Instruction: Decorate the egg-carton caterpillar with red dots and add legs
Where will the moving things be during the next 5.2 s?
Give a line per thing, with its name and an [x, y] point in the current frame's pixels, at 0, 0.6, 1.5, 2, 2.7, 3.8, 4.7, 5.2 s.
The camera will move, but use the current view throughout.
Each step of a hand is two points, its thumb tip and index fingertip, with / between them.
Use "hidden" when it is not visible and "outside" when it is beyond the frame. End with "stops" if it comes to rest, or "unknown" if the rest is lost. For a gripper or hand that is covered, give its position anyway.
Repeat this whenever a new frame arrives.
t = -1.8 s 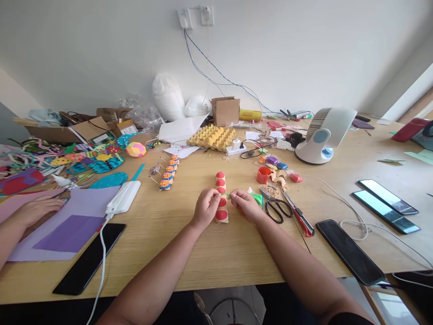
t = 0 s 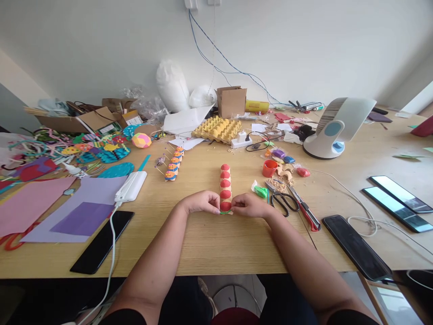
egg-carton caterpillar with red segments: [225, 189] [225, 189] [225, 189] [227, 188] [227, 183] [230, 175] stops
thin green clay strip: [226, 213] [227, 213] [227, 213] [228, 213] [228, 201] [230, 189] stops
left hand: [221, 214]/[217, 210] [222, 212]/[217, 208] [222, 212]/[217, 207] [223, 211]/[220, 203] [223, 200]/[219, 196] [225, 188]/[219, 186] stops
right hand: [232, 211]/[234, 213] [235, 210]/[237, 213] [235, 211]/[237, 212] [236, 210]/[235, 210] [233, 202]/[233, 202] [233, 193]/[235, 195] stops

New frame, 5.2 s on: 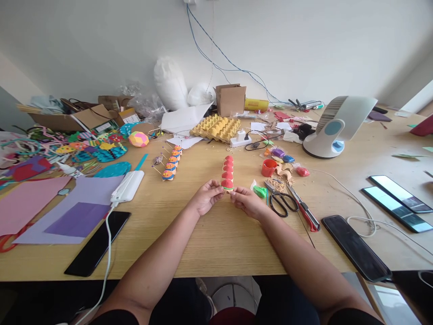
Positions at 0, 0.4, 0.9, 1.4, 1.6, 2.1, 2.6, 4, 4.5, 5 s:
blue plastic sculpting tool: [268, 196] [268, 196] [268, 196] [268, 196] [268, 196] [268, 196] [268, 196] [268, 196] [261, 188] [255, 180]
right hand: [230, 193]/[232, 196] [232, 189]/[234, 198] [230, 192]/[233, 200] [228, 191]/[234, 201] [229, 192]/[232, 199] [232, 190]/[233, 199] [236, 186]/[236, 194] [274, 191]/[271, 192] [270, 191]/[270, 190] [264, 191]/[266, 189]

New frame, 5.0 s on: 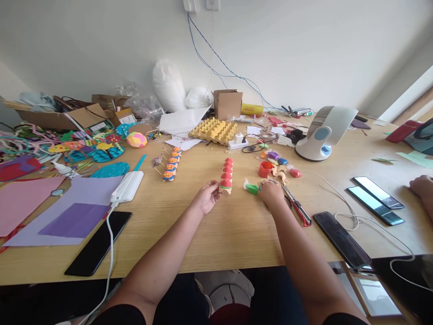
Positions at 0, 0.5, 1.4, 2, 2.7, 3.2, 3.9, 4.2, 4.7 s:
blue plastic sculpting tool: [255, 179] [249, 172] [239, 185] [240, 184] [240, 183] [241, 183] stops
right hand: [261, 191]/[262, 189] [252, 176]/[252, 173] [238, 182]/[239, 185] stops

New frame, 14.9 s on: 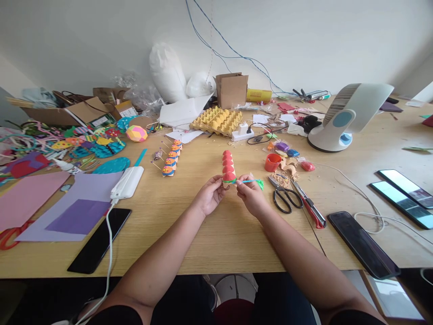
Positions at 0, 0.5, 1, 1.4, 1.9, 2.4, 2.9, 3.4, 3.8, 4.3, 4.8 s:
thin green clay strip: [229, 181] [230, 184] [228, 183] [231, 184] [237, 182] [237, 181] [235, 182] [235, 181] [240, 183] stops
blue plastic sculpting tool: [244, 181] [241, 182] [237, 184] [214, 175] [219, 184] [223, 191] [224, 191] [223, 191] [227, 193] stops
left hand: [223, 179]/[221, 177] [222, 181]/[219, 175] [230, 187]/[230, 184] [206, 173]/[201, 175] [226, 182]/[223, 178] [228, 188]/[229, 183] [228, 188]/[229, 183] [229, 187]/[229, 184] [232, 190]/[232, 189] [232, 193]/[232, 192] [229, 195]/[228, 194]

